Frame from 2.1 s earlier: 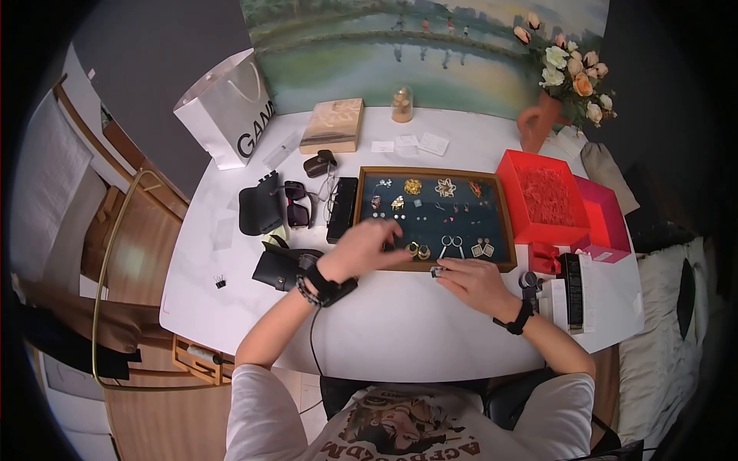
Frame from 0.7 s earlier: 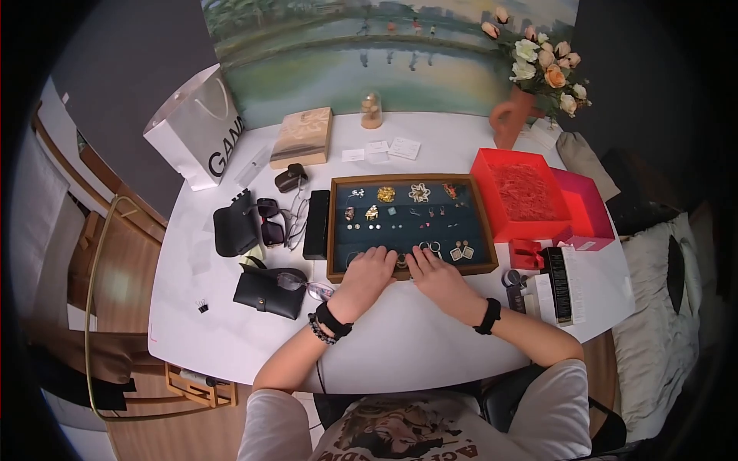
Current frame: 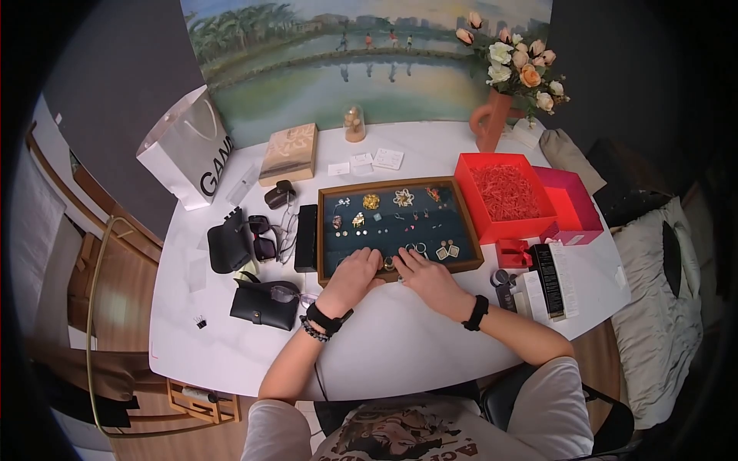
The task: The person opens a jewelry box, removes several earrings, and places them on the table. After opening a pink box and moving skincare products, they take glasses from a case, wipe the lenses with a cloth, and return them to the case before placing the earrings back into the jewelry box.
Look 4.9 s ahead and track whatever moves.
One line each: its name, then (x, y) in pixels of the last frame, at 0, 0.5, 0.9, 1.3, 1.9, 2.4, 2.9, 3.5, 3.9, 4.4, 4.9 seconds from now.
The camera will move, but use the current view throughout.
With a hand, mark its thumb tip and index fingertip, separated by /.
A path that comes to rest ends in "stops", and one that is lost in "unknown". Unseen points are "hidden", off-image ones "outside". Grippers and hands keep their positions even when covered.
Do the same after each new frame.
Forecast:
long white skincare carton: (565, 278) (565, 278) (562, 261) (560, 258) (581, 233) (538, 177) (531, 183) stops
long black skincare carton: (548, 279) (548, 279) (548, 279) (548, 279) (548, 279) (548, 279) (550, 279) (567, 299) (534, 207) (520, 188) (532, 188)
left hand: (383, 281)/(376, 266) (379, 265)/(373, 252) (382, 264)/(374, 253) (448, 282)/(447, 264) (537, 329)/(542, 276) (531, 331)/(541, 277) (571, 289)/(562, 269) (575, 313)/(570, 303) (549, 208)/(542, 198) (532, 183)/(521, 177) (533, 213)/(531, 200)
right hand: (412, 279)/(400, 257) (407, 269)/(400, 242) (559, 277)/(564, 260) (563, 288)/(564, 269) (590, 256)/(596, 231) (546, 180)/(548, 166) (540, 184)/(541, 167) (535, 204)/(530, 184) (535, 207)/(532, 189) (536, 208)/(533, 191) (529, 205)/(533, 185)

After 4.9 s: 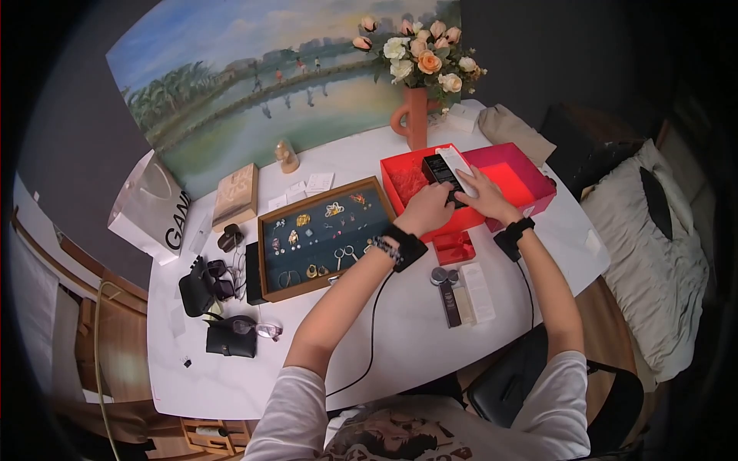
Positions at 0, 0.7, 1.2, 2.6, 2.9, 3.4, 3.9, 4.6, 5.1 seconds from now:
small white cosmetic carton: (477, 292) (478, 291) (484, 250) (431, 194) (433, 194) (429, 192) stops
slim beige cosmetic carton: (464, 304) (466, 306) (460, 307) (416, 198) (425, 203) (425, 206) stops
slim dark brown cosmetic carton: (450, 305) (450, 305) (450, 305) (450, 305) (450, 305) (450, 305) (434, 306) (416, 205) (415, 213)
left hand: (453, 204)/(451, 190) (466, 325)/(463, 286) (464, 324)/(461, 295) (429, 214)/(414, 183) (431, 217)/(422, 186) (439, 220)/(433, 203) (445, 321)/(438, 296) (417, 191)/(410, 182) (421, 205)/(408, 189)
right hand: (456, 195)/(459, 173) (471, 288)/(475, 265) (485, 257)/(494, 225) (432, 173)/(426, 166) stops

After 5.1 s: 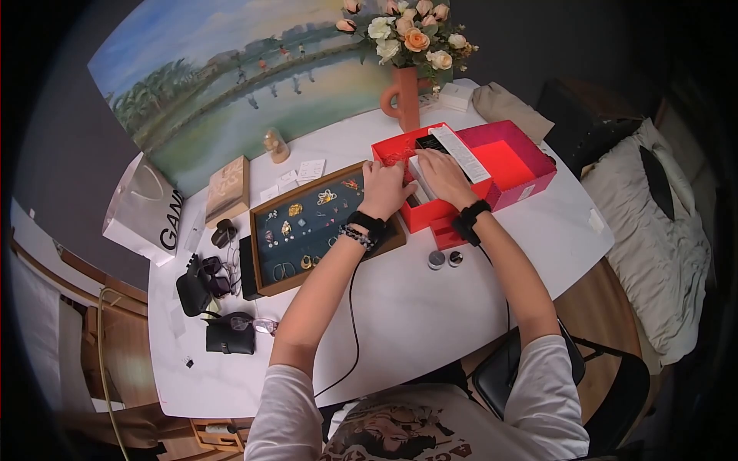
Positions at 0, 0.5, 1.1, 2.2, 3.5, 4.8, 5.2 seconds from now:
small red box with ribbon bow: (447, 235) (447, 235) (447, 235) (444, 228) (400, 150) stops
small round jar with gray lid: (436, 259) (436, 259) hidden (437, 271) (435, 272) (410, 238) (394, 160)
left hand: (415, 187)/(400, 172) (414, 195)/(406, 184) (443, 255)/(435, 235) (437, 283)/(430, 270) (434, 283)/(428, 271) (414, 247)/(401, 246) (401, 169)/(390, 160)
right hand: (423, 159)/(420, 152) (423, 160)/(419, 151) (424, 155)/(419, 150) (450, 226)/(460, 213) (401, 145)/(417, 138) (450, 263)/(454, 257) (452, 263)/(456, 258)

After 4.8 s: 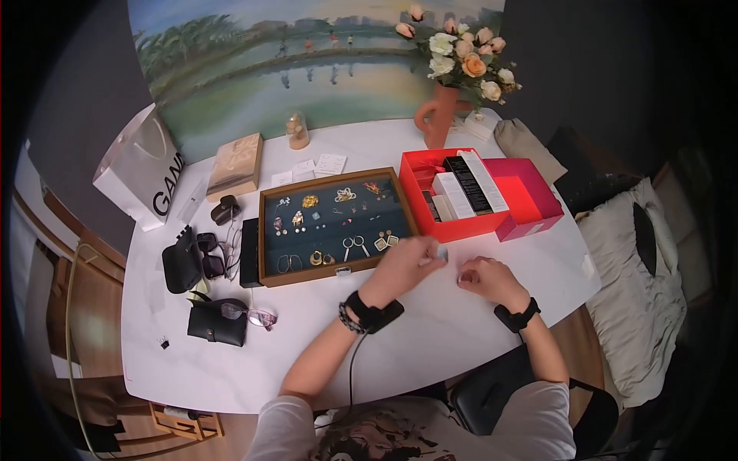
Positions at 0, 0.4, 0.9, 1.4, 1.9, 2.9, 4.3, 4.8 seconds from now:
small round jar with gray lid: (439, 254) (432, 175) (428, 181) (424, 187) (424, 187) (424, 187) hidden hidden
small round jar with shiny dark lid: (467, 277) (466, 276) (467, 276) (467, 218) (434, 168) (434, 173) hidden hidden
pink patterned box lid: (526, 197) (526, 197) (526, 197) (526, 197) (526, 197) (530, 197) (467, 163) (462, 169)
left hand: (444, 263)/(430, 260) (437, 185)/(427, 174) (426, 187)/(419, 182) (450, 236)/(440, 210) (442, 247)/(437, 221) (433, 247)/(435, 222) (434, 168)/(408, 158) (432, 166)/(410, 168)
right hand: (465, 283)/(469, 278) (466, 283)/(470, 279) (466, 283)/(470, 278) (473, 226)/(477, 211) (433, 165)/(439, 164) (515, 219)/(523, 215) (532, 171)/(514, 166) (518, 170)/(501, 168)

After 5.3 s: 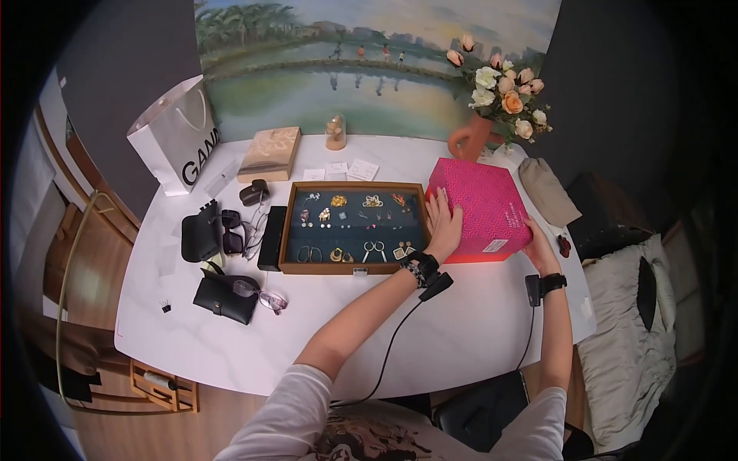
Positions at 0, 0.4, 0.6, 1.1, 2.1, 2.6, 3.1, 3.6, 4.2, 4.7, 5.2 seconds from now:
purple-framed clear eyeglasses: (259, 295) (259, 295) (259, 295) (259, 295) (259, 295) (259, 295) (269, 300) (334, 292) (315, 266) (327, 216) (316, 233)
left hand: (459, 201)/(434, 191) (467, 214)/(454, 189) (466, 218)/(454, 192) (423, 256)/(410, 222) (264, 244)/(260, 228) (269, 251)/(259, 229) (267, 310)/(270, 295) (337, 300)/(341, 284) (317, 270)/(326, 245) (304, 232)/(316, 191) (314, 257)/(324, 230)
right hand: (527, 217)/(517, 210) (508, 203)/(514, 188) (503, 206)/(508, 194) (500, 212)/(506, 200) (500, 210)/(504, 200) (500, 210)/(505, 201) (501, 210)/(506, 201) (391, 242)/(390, 235) (340, 212)/(324, 244) (367, 195)/(349, 204) (351, 210)/(339, 224)

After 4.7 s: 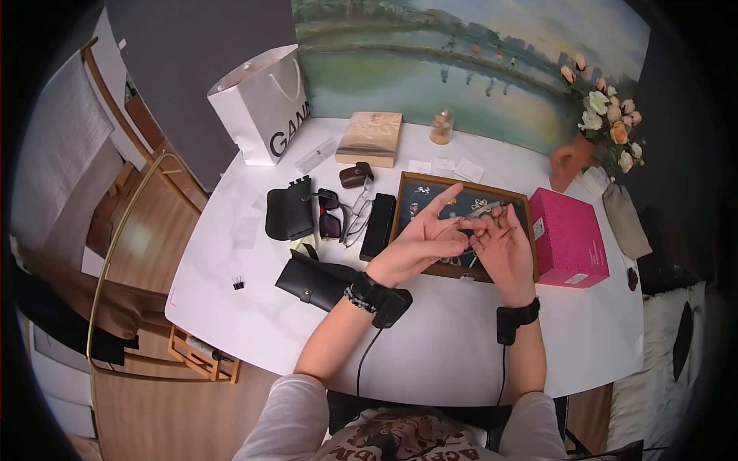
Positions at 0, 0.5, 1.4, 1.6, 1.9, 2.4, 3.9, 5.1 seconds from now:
purple-framed clear eyeglasses: (475, 221) (462, 237) (404, 179) (386, 177) (387, 179) (401, 180) (476, 220) (493, 226)
white lens cloth: hidden hidden hidden hidden hidden (399, 300) (485, 223) (496, 230)
left hand: (459, 237)/(464, 192) (456, 262)/(465, 235) (413, 194)/(415, 169) (395, 186)/(396, 162) (394, 184)/(395, 161) (399, 177)/(413, 169) (479, 216)/(478, 219) (487, 219)/(500, 221)
right hand: (512, 206)/(496, 213) (503, 220)/(486, 232) (434, 244)/(431, 241) (377, 280)/(375, 274) (368, 288)/(365, 276) (405, 288)/(404, 283) (494, 213)/(484, 212) (488, 219)/(481, 219)

